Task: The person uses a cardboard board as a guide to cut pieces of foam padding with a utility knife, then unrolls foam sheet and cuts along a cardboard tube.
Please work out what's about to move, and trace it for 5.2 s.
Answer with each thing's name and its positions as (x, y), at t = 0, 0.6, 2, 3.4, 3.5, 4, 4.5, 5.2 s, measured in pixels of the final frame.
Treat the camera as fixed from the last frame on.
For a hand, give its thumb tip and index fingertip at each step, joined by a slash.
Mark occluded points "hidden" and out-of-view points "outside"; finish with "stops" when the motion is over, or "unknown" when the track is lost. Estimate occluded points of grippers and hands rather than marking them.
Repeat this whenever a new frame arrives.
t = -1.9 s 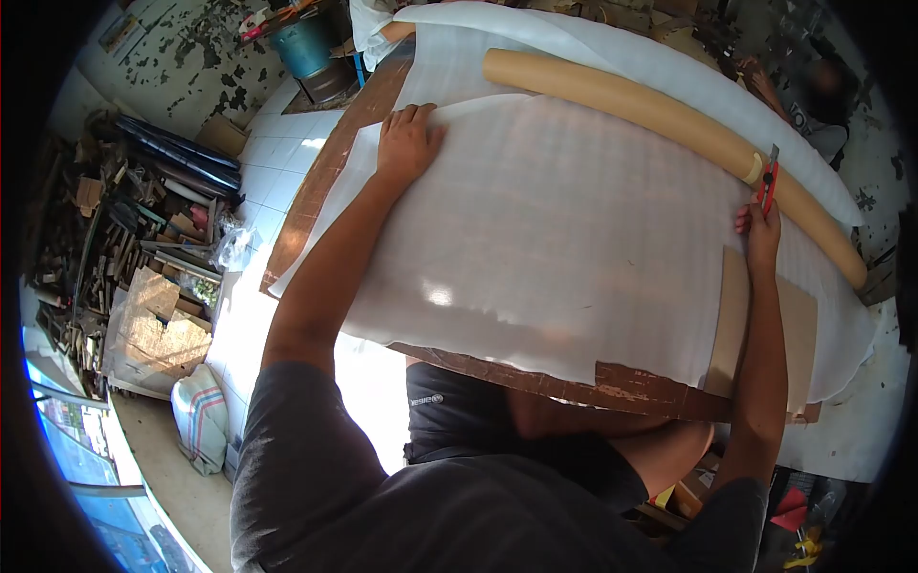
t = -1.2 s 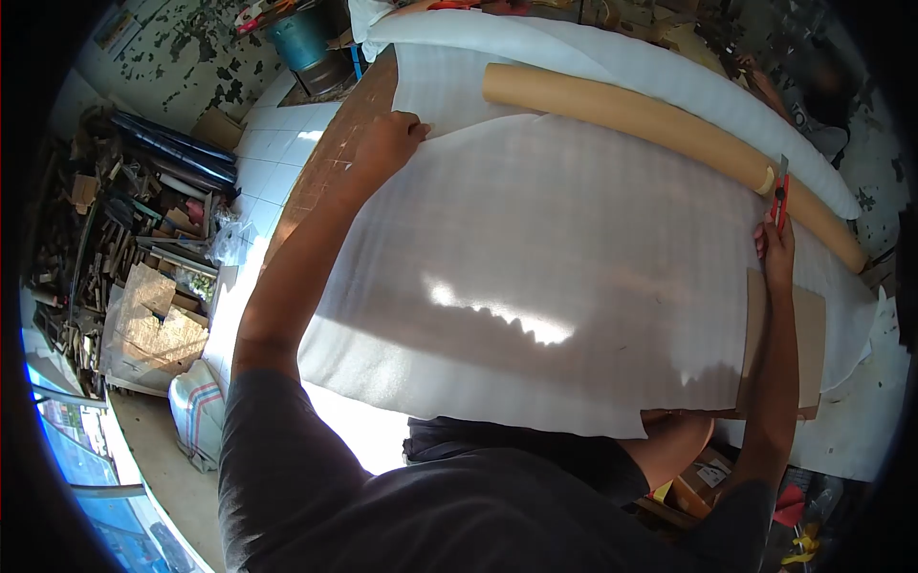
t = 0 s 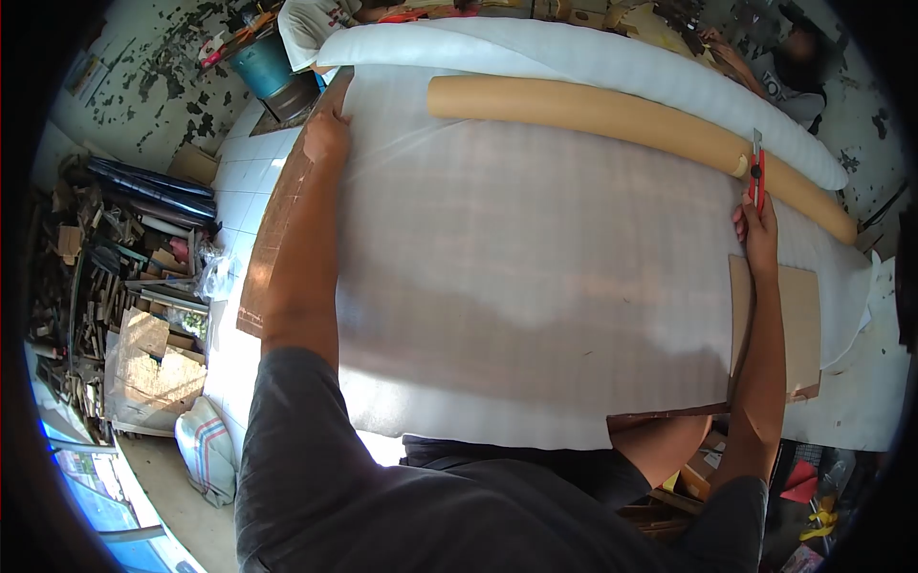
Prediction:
white foam sheet: (531, 272) (540, 273) (545, 248) (533, 261) (534, 257) (533, 252) (537, 249) (549, 246)
left hand: (348, 116)/(335, 119) (380, 115)/(371, 113) (438, 104)/(423, 84) (441, 137)/(430, 107) (444, 133)/(434, 104) (451, 119)/(443, 93) (452, 119)/(441, 92) unknown

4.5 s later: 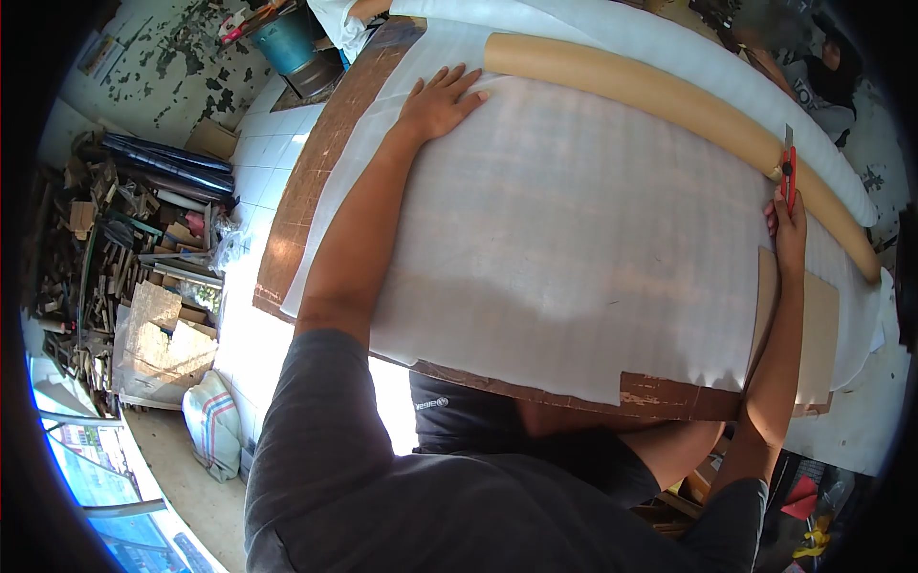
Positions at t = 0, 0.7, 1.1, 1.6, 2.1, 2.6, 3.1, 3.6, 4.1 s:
red utility knife: (789, 170) (789, 172) (792, 173) (791, 174) (801, 189) (821, 201) (779, 182) stops
right hand: (778, 189)/(772, 190) (780, 191)/(774, 191) (781, 191)/(776, 192) (782, 190)/(778, 186) (787, 190)/(782, 196) (806, 193)/(798, 197) (778, 194)/(785, 174) (773, 197)/(781, 165) (780, 194)/(790, 173)

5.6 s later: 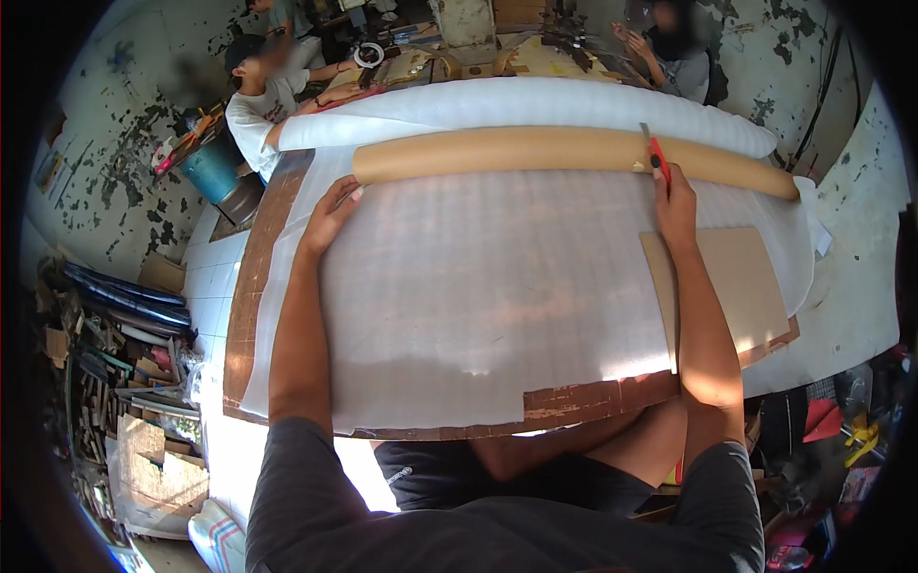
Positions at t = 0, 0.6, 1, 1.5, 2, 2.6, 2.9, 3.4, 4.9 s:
red utility knife: (657, 159) (664, 154) (657, 161) (657, 164) (657, 165) (681, 162) (688, 167) (668, 168) (633, 173)
long tan cardboard tube: (574, 148) (573, 156) (573, 158) (571, 156) (570, 158) (557, 157) stops
left hand: (359, 194)/(358, 178) (352, 185)/(347, 205) (354, 186)/(346, 206) (356, 191)/(352, 204) (357, 194)/(352, 201) (316, 181)/(325, 180) (332, 184)/(332, 180) (332, 180)/(322, 176) (325, 178)/(334, 184)
right hand: (661, 170)/(663, 166) (666, 168)/(670, 170) (658, 171)/(664, 176) (652, 173)/(659, 174) (656, 172)/(664, 181) (673, 171)/(685, 167) (675, 173)/(690, 167) (665, 180)/(674, 165) (626, 187)/(634, 166)

